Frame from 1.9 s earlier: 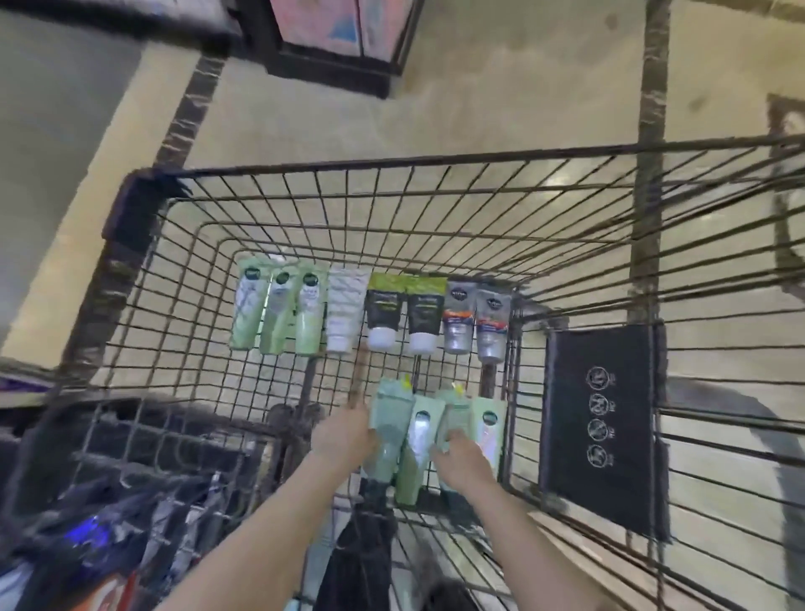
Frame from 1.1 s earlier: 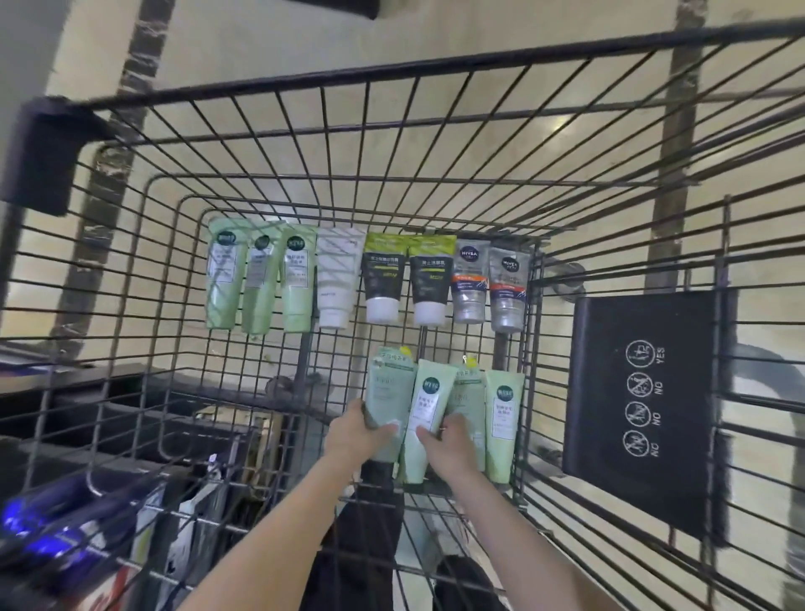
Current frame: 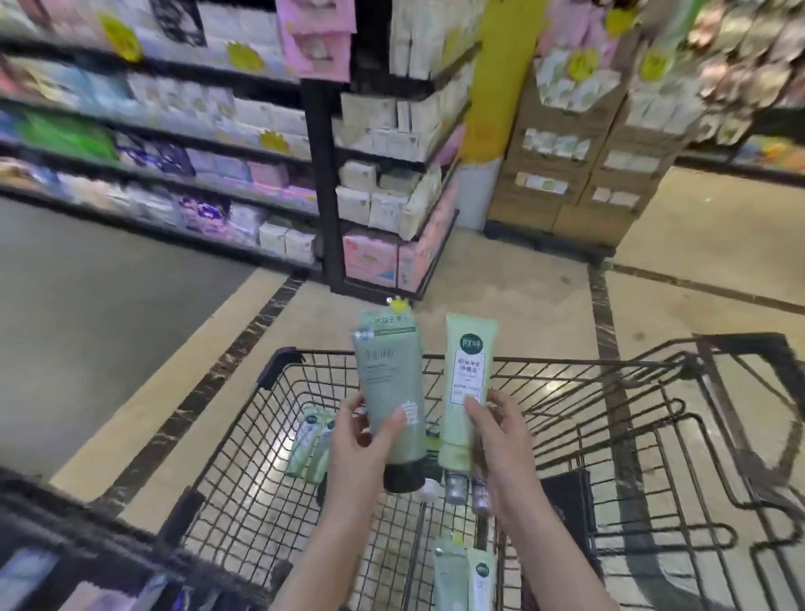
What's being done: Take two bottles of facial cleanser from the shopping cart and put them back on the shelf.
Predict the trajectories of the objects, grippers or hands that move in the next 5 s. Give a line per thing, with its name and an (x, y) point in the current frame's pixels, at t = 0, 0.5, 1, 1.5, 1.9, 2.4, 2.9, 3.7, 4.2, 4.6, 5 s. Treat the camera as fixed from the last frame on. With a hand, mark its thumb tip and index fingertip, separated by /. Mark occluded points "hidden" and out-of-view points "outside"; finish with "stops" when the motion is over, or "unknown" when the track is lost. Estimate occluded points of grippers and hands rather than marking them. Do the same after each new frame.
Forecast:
gray-green cleanser tube with black cap: (392, 397) outside hidden hidden hidden hidden hidden hidden hidden hidden hidden
light green cleanser tube: (465, 388) (381, 451) hidden hidden hidden hidden hidden hidden hidden hidden hidden
left hand: (402, 408)/(379, 388) (242, 587)/(183, 545) unknown
right hand: (466, 396)/(471, 388) (385, 467)/(388, 432) unknown

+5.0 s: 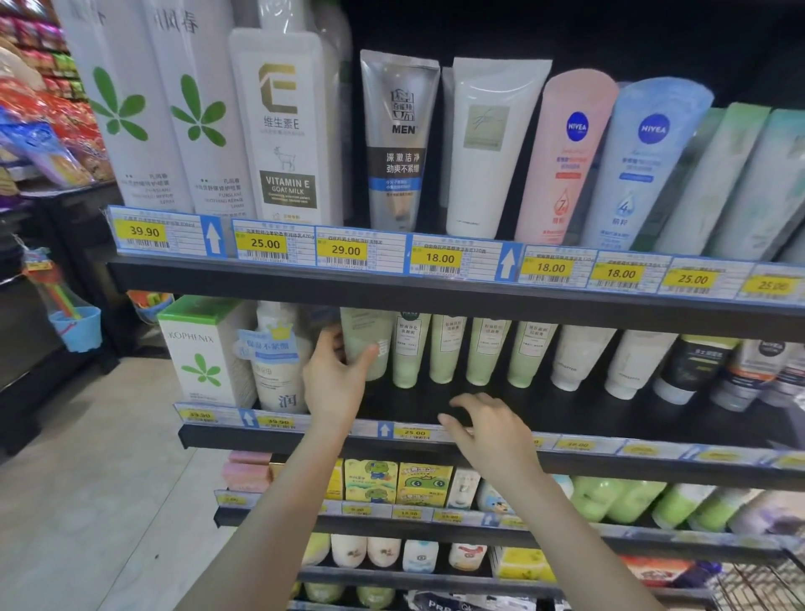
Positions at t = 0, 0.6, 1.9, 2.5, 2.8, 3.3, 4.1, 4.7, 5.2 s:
left hand: (376, 343)/(353, 330) (366, 344)/(343, 329) (398, 393)/(390, 365) (695, 474)/(689, 437) outside outside outside outside outside
right hand: (441, 406)/(447, 390) (451, 421)/(453, 437) (480, 414)/(487, 388) (798, 543)/outside outside outside outside outside outside

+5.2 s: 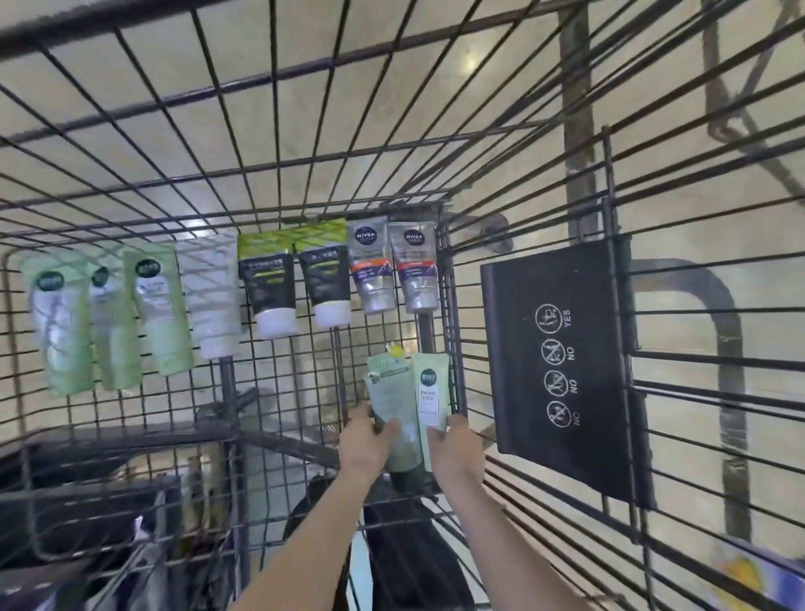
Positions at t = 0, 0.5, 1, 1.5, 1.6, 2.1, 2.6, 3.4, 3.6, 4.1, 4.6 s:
gray-green cleanser tube with black cap: (395, 411) (358, 406) (289, 456) hidden hidden hidden hidden hidden hidden hidden hidden
light green cleanser tube: (431, 403) (429, 393) (455, 401) hidden hidden hidden hidden hidden hidden hidden hidden
left hand: (393, 416)/(376, 410) (357, 399)/(342, 379) (286, 432)/(267, 377) unknown
right hand: (436, 426)/(445, 428) (423, 405)/(432, 402) (449, 425)/(446, 413) unknown

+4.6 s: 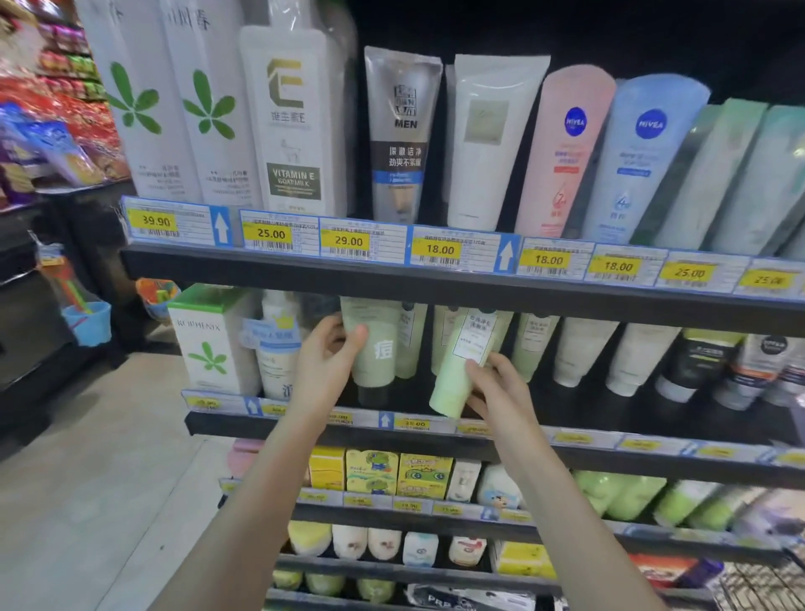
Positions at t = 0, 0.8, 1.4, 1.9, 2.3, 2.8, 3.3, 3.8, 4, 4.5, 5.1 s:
light green cleanser tube: (468, 359) (451, 355) (440, 354) (423, 351) stops
left hand: (362, 324)/(362, 314) (369, 358)/(343, 332) (368, 363)/(334, 329) (380, 418)/(370, 396) (375, 448)/(368, 407) (375, 452)/(365, 410) (462, 421)/(459, 392) (804, 505)/(775, 477) outside outside outside
right hand: (466, 360)/(464, 347) (445, 373)/(451, 352) (435, 369)/(443, 348) (422, 368)/(427, 348) (413, 371)/(421, 353) (430, 378)/(442, 356) (557, 428)/(565, 396) outside outside outside outside

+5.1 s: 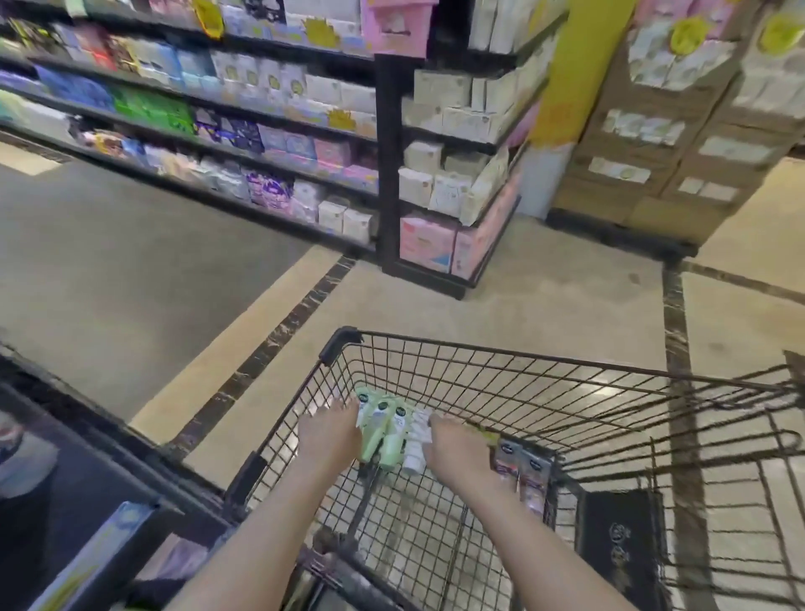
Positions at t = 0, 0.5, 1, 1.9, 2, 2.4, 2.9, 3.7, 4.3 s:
light green cleanser tube: (361, 406) (361, 406) (360, 413) (366, 410) (364, 402) (362, 376) (332, 408) hidden hidden
light green cleanser tube: (376, 426) (376, 426) (375, 422) (390, 414) (394, 409) (411, 379) (430, 388) hidden hidden
left hand: (354, 424)/(354, 403) (353, 415)/(349, 404) (353, 420)/(343, 411) (367, 418)/(357, 411) (367, 412)/(357, 403) (368, 388)/(353, 373) (350, 431)/(318, 405) unknown
right hand: (432, 438)/(431, 418) (384, 428)/(394, 423) (375, 426)/(382, 431) (386, 422)/(393, 417) (391, 418)/(397, 412) (406, 393)/(416, 382) (425, 416)/(432, 387) unknown

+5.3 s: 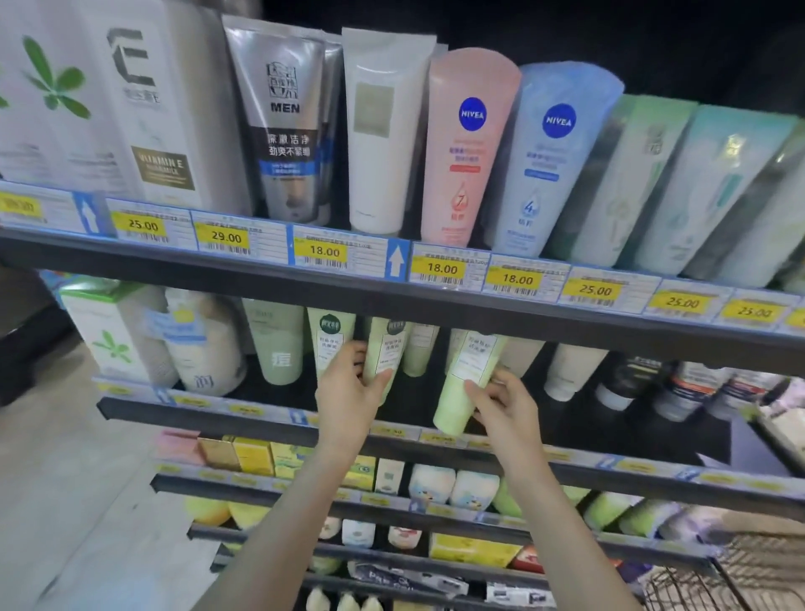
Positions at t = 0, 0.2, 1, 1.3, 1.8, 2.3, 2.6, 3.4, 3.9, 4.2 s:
light green cleanser tube: (468, 378) (466, 376) (451, 373) (434, 369) (425, 364) (425, 365) (425, 365) (425, 365) hidden hidden
left hand: (389, 368)/(370, 350) (388, 373)/(367, 354) (372, 378)/(353, 368) (363, 424)/(354, 404) (356, 478)/(347, 431) (366, 443)/(364, 392) (401, 435)/(407, 401) outside outside outside
right hand: (466, 379)/(474, 364) (464, 381)/(472, 363) (444, 390)/(459, 369) (432, 386)/(445, 367) (425, 381)/(436, 362) (433, 393)/(448, 367) (495, 421)/(496, 396) outside outside outside

